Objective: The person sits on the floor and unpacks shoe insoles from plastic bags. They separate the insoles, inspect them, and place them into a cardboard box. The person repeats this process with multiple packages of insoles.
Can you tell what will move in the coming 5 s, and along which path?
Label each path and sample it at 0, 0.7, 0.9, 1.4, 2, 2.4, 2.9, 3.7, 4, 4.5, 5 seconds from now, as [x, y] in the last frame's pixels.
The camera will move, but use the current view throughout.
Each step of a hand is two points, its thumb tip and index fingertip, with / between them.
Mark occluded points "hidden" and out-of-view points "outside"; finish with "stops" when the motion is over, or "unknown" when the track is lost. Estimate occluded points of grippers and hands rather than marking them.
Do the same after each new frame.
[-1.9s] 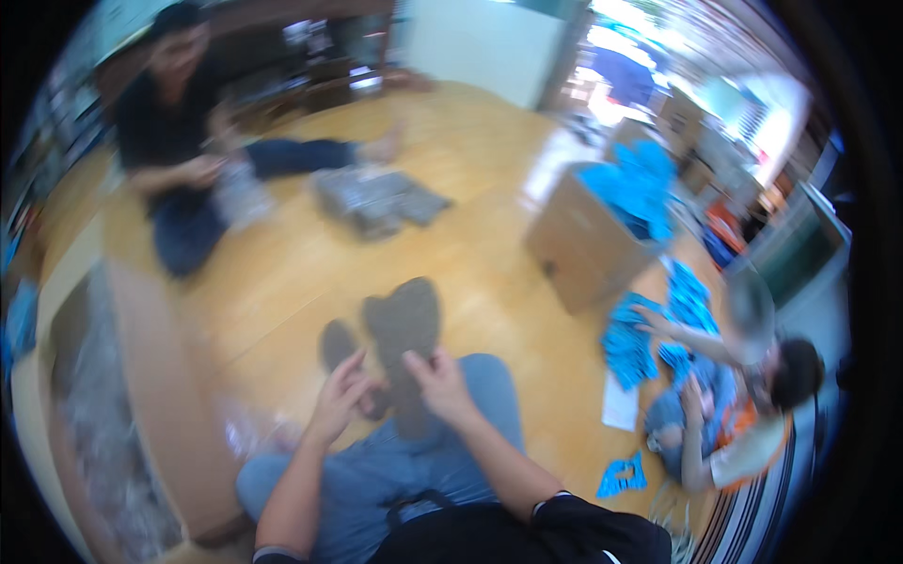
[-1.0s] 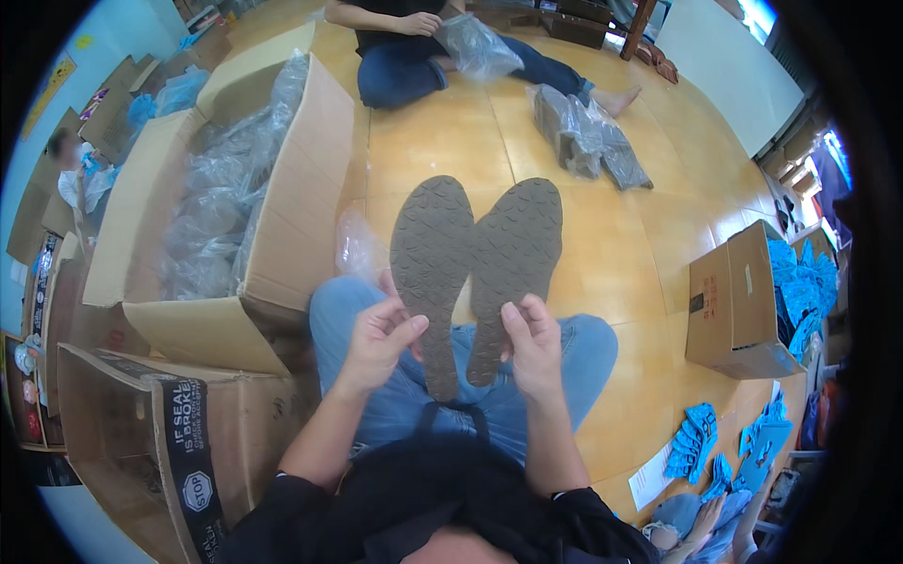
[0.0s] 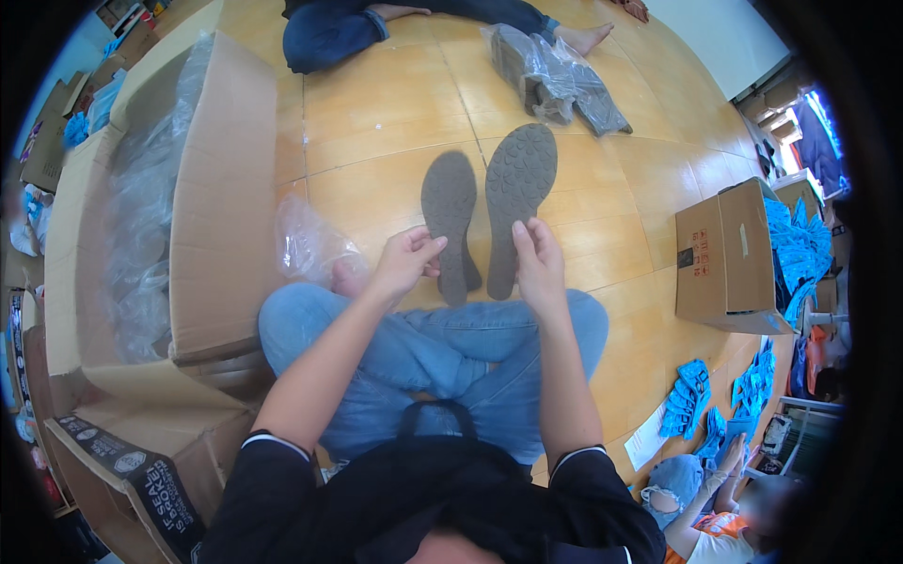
brown textured insole: [450, 219] [448, 232] [442, 235] [446, 234] [449, 230] [408, 222] [418, 225] [237, 279] [259, 283] [355, 301] [367, 303]
brown textured insole: [516, 200] [514, 218] [514, 218] [514, 218] [514, 218] [514, 218] [514, 218] hidden hidden hidden hidden
brown textured insole: hidden [477, 231] [473, 232] [459, 234] [456, 231] [451, 226] [455, 225] [313, 259] [355, 280] [430, 303] [457, 270]
left hand: [441, 241]/[443, 241] [434, 236]/[428, 238] [435, 240]/[434, 240] [437, 242]/[426, 225] [439, 236]/[433, 239] [394, 224]/[386, 220] [413, 231]/[400, 222] [320, 316]/[263, 280] [344, 343]/[271, 288] [402, 362]/[356, 306] [374, 330]/[345, 289]
right hand: [518, 223]/[514, 233] [461, 257]/[492, 232] [462, 249]/[495, 222] [466, 243]/[478, 239] [459, 243]/[469, 236] [458, 245]/[472, 237] [453, 250]/[470, 234] [405, 340]/[384, 300] [431, 363]/[412, 321] [451, 337]/[430, 282] [479, 282]/[464, 240]

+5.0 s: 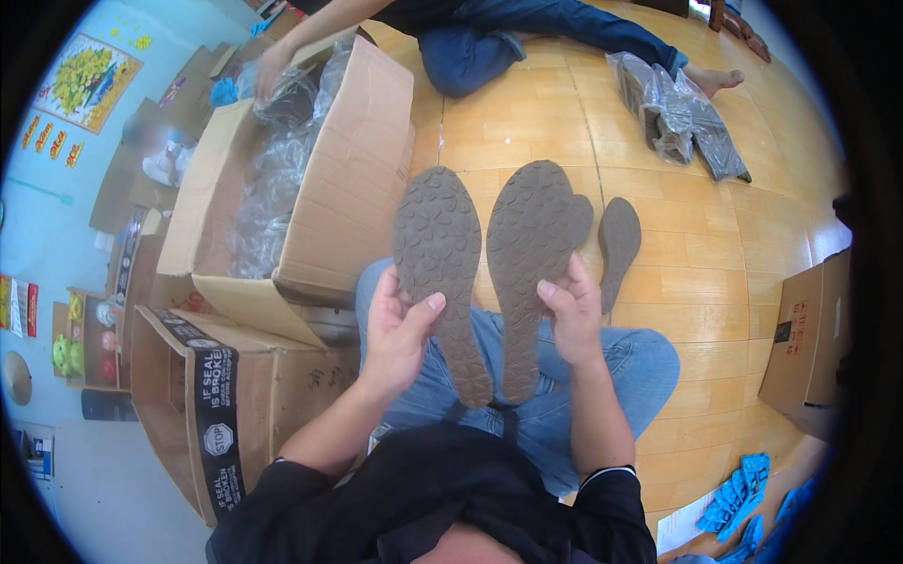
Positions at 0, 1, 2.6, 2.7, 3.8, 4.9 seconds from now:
brown textured insole: [440, 275] [533, 278] [494, 326] [487, 328] hidden hidden
brown textured insole: [526, 268] [547, 273] [501, 319] [494, 321] hidden hidden
stack of brown insoles: [580, 226] [580, 226] [580, 226] [580, 226] [580, 226] [561, 241]
small stack of brown insoles: [618, 248] [618, 248] [618, 248] [618, 248] [618, 248] [601, 257]
left hand: [439, 298]/[426, 259] [503, 327]/[512, 285] [424, 334]/[431, 285] [421, 335]/[426, 281] [151, 418]/[127, 301] [557, 245]/[559, 250]
right hand: [543, 282]/[540, 243] [525, 286]/[597, 224] [608, 348]/[613, 318] [604, 346]/[605, 318] [519, 316]/[524, 295] [592, 251]/[602, 258]

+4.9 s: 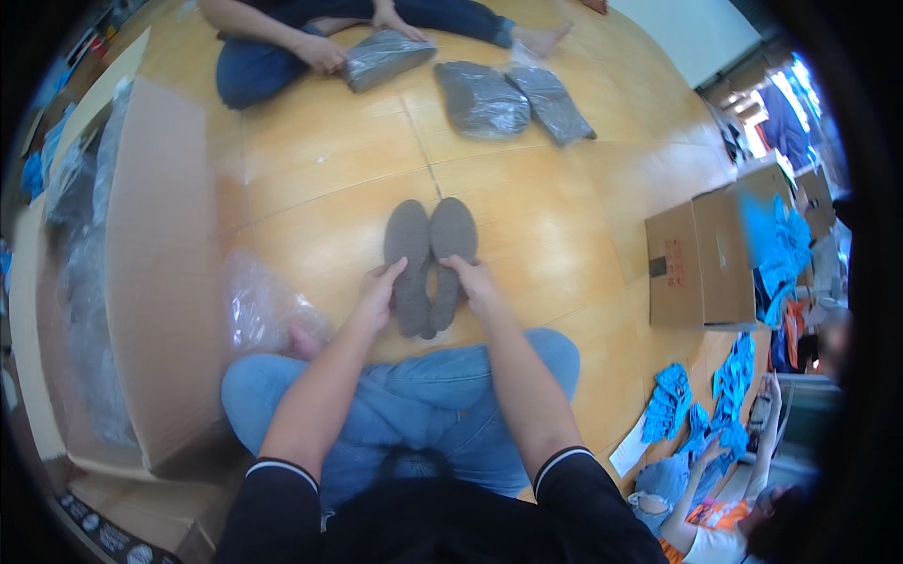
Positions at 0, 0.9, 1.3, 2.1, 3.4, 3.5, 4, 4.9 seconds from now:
stack of brown insoles: [409, 261] [389, 264] [392, 247] [414, 272] [412, 278] [416, 279] [435, 311] [583, 260]
clear plastic bag: [268, 307] [268, 307] [268, 307] [268, 307] [268, 307] [268, 307] [268, 307] [255, 280]
left hand: [404, 263]/[405, 264] [394, 268]/[358, 233] [411, 271]/[359, 220] [422, 312]/[399, 244] [411, 304]/[396, 234] [418, 306]/[399, 232] [413, 369]/[435, 296] [273, 255]/[252, 248]
right hand: [444, 259]/[453, 258] [403, 262]/[431, 242] [411, 252]/[427, 234] [442, 237]/[446, 225] [429, 234]/[442, 230] [451, 230]/[447, 228] [403, 395]/[519, 299] [661, 285]/[624, 223]

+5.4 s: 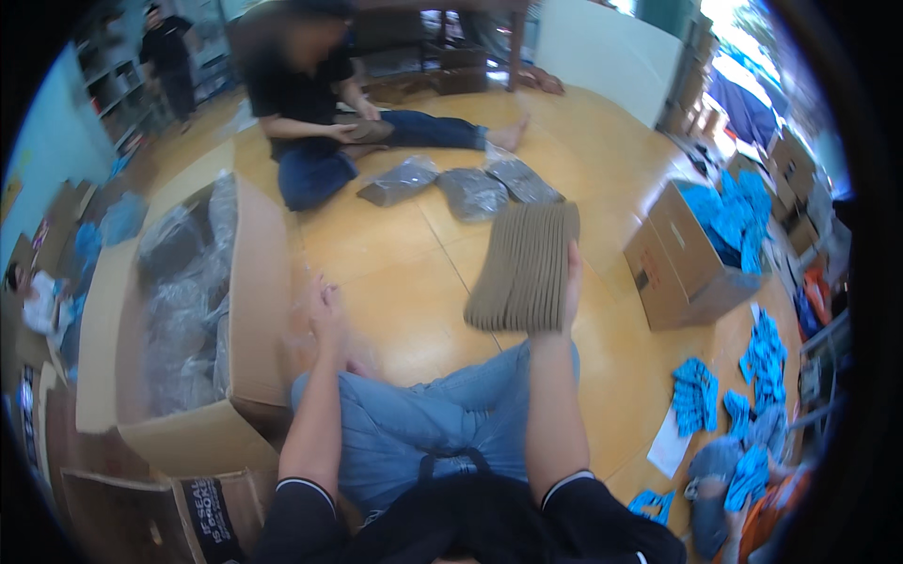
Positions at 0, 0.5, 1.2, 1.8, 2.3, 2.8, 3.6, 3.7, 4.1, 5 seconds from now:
stack of brown insoles: [525, 268] [487, 331] [418, 368] [424, 367] [441, 368] [455, 361] [455, 361] [455, 367] [439, 358] [419, 346]
clear plastic bag: [313, 310] [349, 257] [342, 275] [370, 289] [395, 287] [417, 292] [424, 324] [431, 339] [416, 349] [404, 346]
left hand: [329, 291]/[319, 273] [305, 236]/[301, 219] [378, 270]/[368, 266] [415, 286]/[410, 288] [446, 318]/[443, 317] [420, 328]/[398, 316] [435, 339]/[427, 341] [433, 344]/[438, 346] [411, 343]/[433, 335] [392, 343]/[418, 321]
right hand: [573, 247]/[538, 228] [508, 305]/[476, 309] [429, 390]/[423, 327] [425, 381]/[433, 332] [439, 354]/[427, 345] [476, 337]/[442, 345] [461, 336]/[439, 346] [464, 343]/[444, 353] [462, 341]/[467, 323] [429, 321]/[424, 316]

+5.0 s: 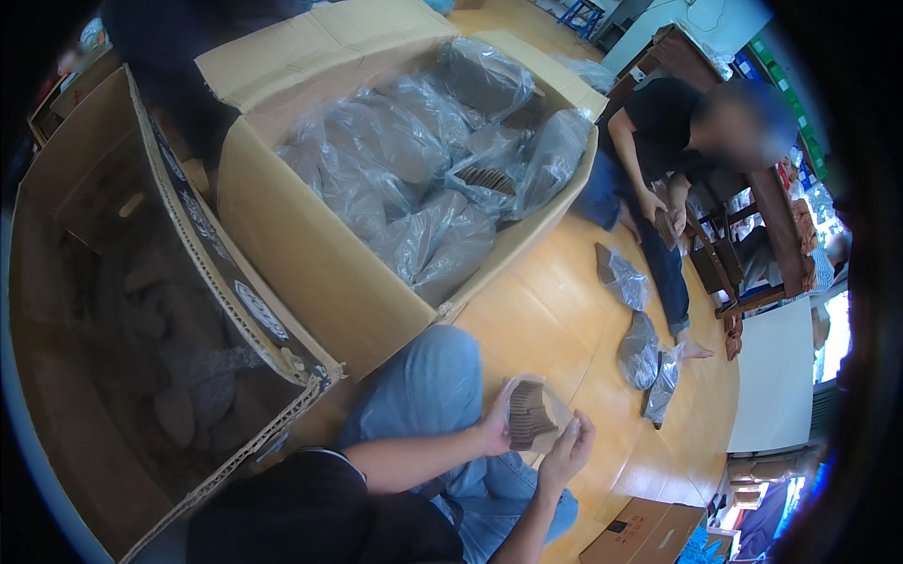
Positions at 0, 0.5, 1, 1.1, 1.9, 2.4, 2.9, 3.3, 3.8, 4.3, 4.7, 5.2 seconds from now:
stack of brown insoles: [533, 416] [522, 426] [528, 418] [519, 412] [573, 408] [600, 427] [592, 424] [614, 436] [633, 411] [641, 409] [623, 492] [658, 443]
clear plastic bag: [533, 409] [527, 425] [533, 418] [524, 413] [577, 406] [603, 424] [594, 419] [614, 436] [633, 411] [641, 409] [626, 493] [658, 443]
left hand: [516, 382]/[546, 395] [509, 389]/[534, 398] [504, 383]/[516, 378] [510, 384]/[520, 378] [545, 398]/[597, 389] [555, 428]/[604, 429] [560, 414]/[580, 398] [616, 459]/[610, 401] [623, 445]/[604, 368] [613, 454]/[615, 367] [613, 508]/[636, 439] [677, 383]/[688, 391]
right hand: [572, 425]/[572, 415] [531, 460]/[533, 453] [492, 486]/[491, 467] [519, 480]/[523, 457] [562, 499]/[542, 463] [585, 489]/[582, 460] [572, 506]/[605, 462] [565, 516]/[566, 469] [604, 553]/[629, 507] [633, 496]/[629, 450] [632, 516]/[631, 461] [628, 484]/[614, 438]

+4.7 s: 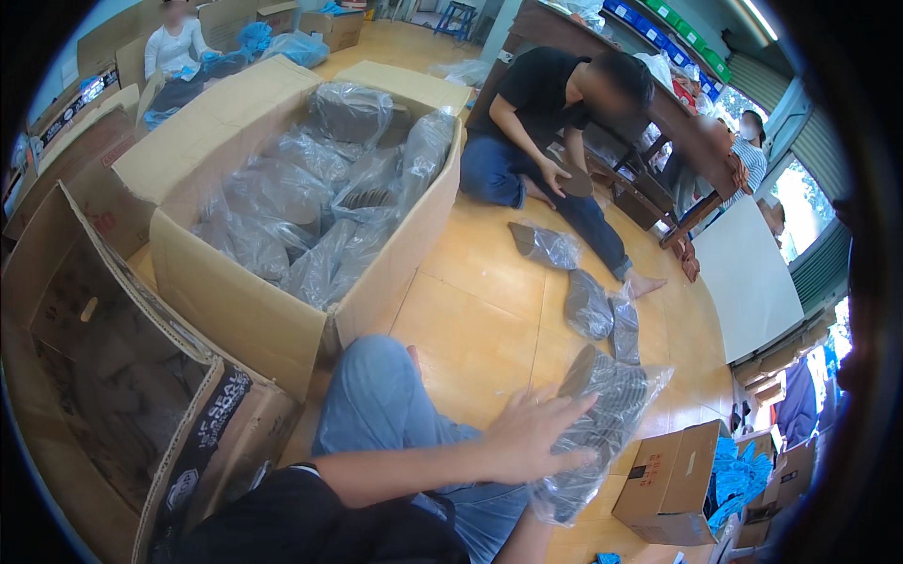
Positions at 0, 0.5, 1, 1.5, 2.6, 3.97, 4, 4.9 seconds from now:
stack of brown insoles: [593, 430] [597, 369] [360, 146] hidden hidden hidden hidden hidden
clear plastic bag: [597, 430] [597, 369] [360, 146] hidden hidden hidden hidden hidden
plastic-wrapped pack of insoles: [588, 305] [588, 305] [588, 305] [588, 305] [588, 305] [535, 408] [536, 407] [471, 368]
left hand: [584, 448]/[581, 376] [583, 304]/[609, 311] [365, 122]/[366, 134] [350, 209]/[335, 212] [497, 404]/[506, 384] [488, 387]/[488, 363] [489, 387]/[489, 363] [446, 381]/[436, 379]
right hand: [617, 451]/[591, 400] [595, 421]/[555, 382] [543, 422]/[519, 407] [526, 416]/[504, 405] [551, 379]/[558, 378] [563, 418]/[561, 437] [559, 413]/[555, 435] [490, 384]/[495, 371]

